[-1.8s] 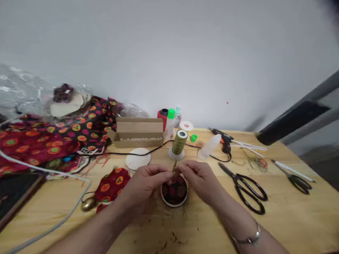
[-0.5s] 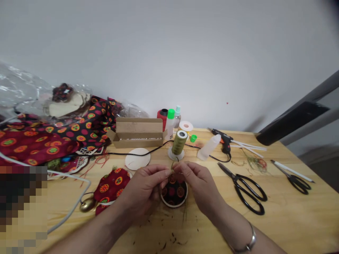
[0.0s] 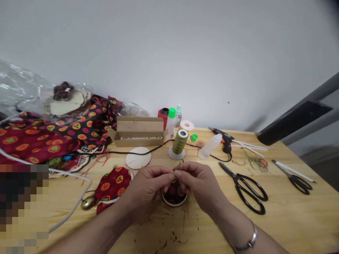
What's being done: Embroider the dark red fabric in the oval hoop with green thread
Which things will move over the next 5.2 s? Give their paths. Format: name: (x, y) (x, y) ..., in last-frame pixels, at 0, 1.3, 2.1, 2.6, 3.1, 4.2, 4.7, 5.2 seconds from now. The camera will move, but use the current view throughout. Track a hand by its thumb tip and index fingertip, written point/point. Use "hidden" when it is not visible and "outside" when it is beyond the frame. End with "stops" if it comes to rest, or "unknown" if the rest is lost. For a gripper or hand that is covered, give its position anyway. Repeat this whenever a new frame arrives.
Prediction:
short length of green thread: (176, 169) (177, 168) (179, 166) (183, 165) (181, 165) (177, 169) stops
left hand: (176, 175)/(174, 184) (176, 175)/(175, 182) (175, 175)/(177, 176) (179, 191)/(184, 194) (178, 198)/(187, 201) (176, 174)/(180, 181) (177, 177)/(176, 186) (175, 174)/(176, 179)
right hand: (174, 171)/(175, 174) (177, 169)/(176, 176) (183, 168)/(182, 173) (184, 163)/(184, 170) (180, 165)/(185, 171) (176, 172)/(179, 178) (175, 173)/(179, 178) (178, 169)/(177, 175)

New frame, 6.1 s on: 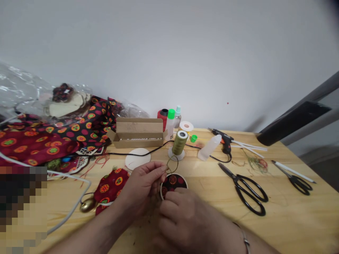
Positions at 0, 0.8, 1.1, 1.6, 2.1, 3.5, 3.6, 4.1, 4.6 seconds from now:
short length of green thread: (171, 167) (175, 171) (177, 170) (177, 170) (177, 170) (181, 167) (181, 166) (178, 168) (178, 170)
left hand: (167, 167)/(165, 173) (177, 176)/(174, 189) (177, 178)/(176, 191) (177, 178)/(173, 191) (176, 175)/(172, 189) (178, 194)/(184, 197) (176, 195)/(185, 195) (169, 173)/(174, 168) (177, 176)/(183, 180)
right hand: (159, 230)/(168, 229) (175, 170)/(178, 177) (176, 170)/(180, 178) (178, 172)/(181, 179) (176, 171)/(174, 177) (181, 165)/(184, 172) (180, 165)/(184, 172) (177, 172)/(181, 180) (175, 173)/(179, 180)

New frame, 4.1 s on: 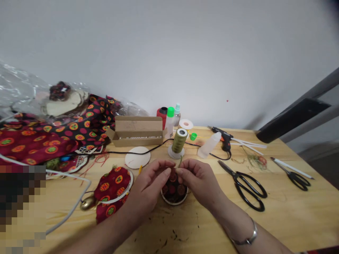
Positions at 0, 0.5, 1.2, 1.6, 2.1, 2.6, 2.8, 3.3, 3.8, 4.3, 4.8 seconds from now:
short length of green thread: (177, 166) (177, 168) (177, 168) (176, 169) (170, 166) (168, 164) (171, 163) (175, 169) (174, 169) (177, 168) (178, 167)
left hand: (168, 171)/(174, 166) (176, 174)/(182, 178) (177, 177)/(179, 184) (176, 177)/(176, 184) (170, 165)/(171, 172) (167, 164)/(162, 171) (170, 166)/(168, 169) (176, 173)/(178, 183) (176, 174)/(176, 178) (177, 175)/(178, 180) (178, 177)/(179, 179)
right hand: (176, 170)/(180, 177) (174, 171)/(178, 178) (175, 172)/(178, 176) (176, 170)/(177, 176) (176, 179)/(174, 184) (159, 229)/(159, 223) (189, 169)/(181, 175) (176, 167)/(168, 168) (174, 170)/(172, 171) (176, 170)/(180, 178) (178, 169)/(182, 176)

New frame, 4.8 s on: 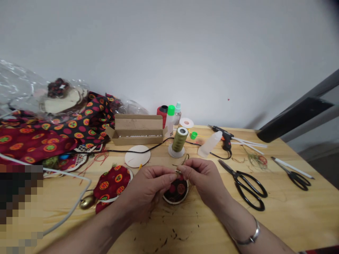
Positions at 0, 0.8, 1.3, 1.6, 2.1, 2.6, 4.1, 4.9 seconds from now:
left hand: (179, 176)/(180, 178) (178, 173)/(180, 176) (177, 174)/(177, 182) (173, 171)/(176, 174) (179, 183)/(185, 189) (181, 195)/(188, 202) (178, 175)/(176, 185) (173, 168)/(171, 175)
right hand: (179, 167)/(183, 175) (177, 170)/(177, 176) (176, 171)/(179, 175) (182, 165)/(182, 170) (184, 160)/(185, 167) (182, 162)/(186, 168) (176, 170)/(179, 175) (178, 168)/(173, 167)

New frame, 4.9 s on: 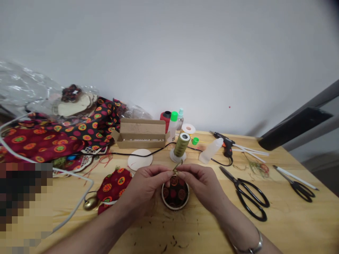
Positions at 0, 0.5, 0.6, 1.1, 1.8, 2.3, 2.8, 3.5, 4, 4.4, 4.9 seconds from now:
short length of green thread: (177, 168) (173, 166) (172, 166) (176, 172) (180, 172) (180, 171) (179, 171) (182, 168) (181, 171) (182, 170) (184, 168)
left hand: (175, 173)/(173, 179) (170, 168)/(170, 173) (169, 168)/(167, 173) (178, 176)/(177, 181) (182, 182)/(184, 189) (181, 181)/(183, 188) (176, 176)/(171, 188) (174, 172)/(174, 178) (182, 188)/(185, 195) (179, 186)/(184, 192) (150, 158)/(156, 171)
right hand: (179, 173)/(175, 172) (172, 198)/(168, 203) (169, 206)/(167, 211) (176, 173)/(175, 174) (178, 174)/(182, 182) (178, 173)/(179, 180) (177, 176)/(178, 181) (183, 170)/(182, 176) (181, 172)/(182, 177) (180, 170)/(183, 175) (184, 167)/(188, 173)

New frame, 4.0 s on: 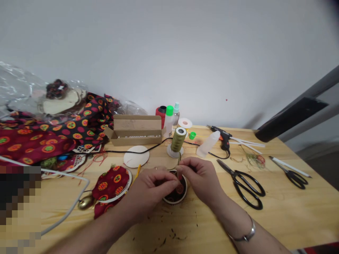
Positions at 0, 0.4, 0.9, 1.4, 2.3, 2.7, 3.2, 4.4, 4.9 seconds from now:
short length of green thread: (177, 166) (178, 165) (180, 163) (177, 165) (176, 166) (181, 162) (183, 161) (176, 166) (174, 167)
left hand: (179, 182)/(181, 189) (176, 181)/(181, 187) (144, 155)/(151, 167) (177, 179)/(174, 161) (175, 175)/(177, 178) (172, 169)/(171, 178) (156, 161)/(154, 152) (177, 174)/(176, 181) (176, 177)/(173, 184)
right hand: (178, 167)/(178, 172) (177, 165)/(180, 170) (181, 162)/(184, 168) (175, 170)/(178, 174) (175, 170)/(177, 174) (183, 159)/(186, 166) (183, 161)/(186, 167) (175, 171)/(177, 174) (172, 173)/(178, 173)

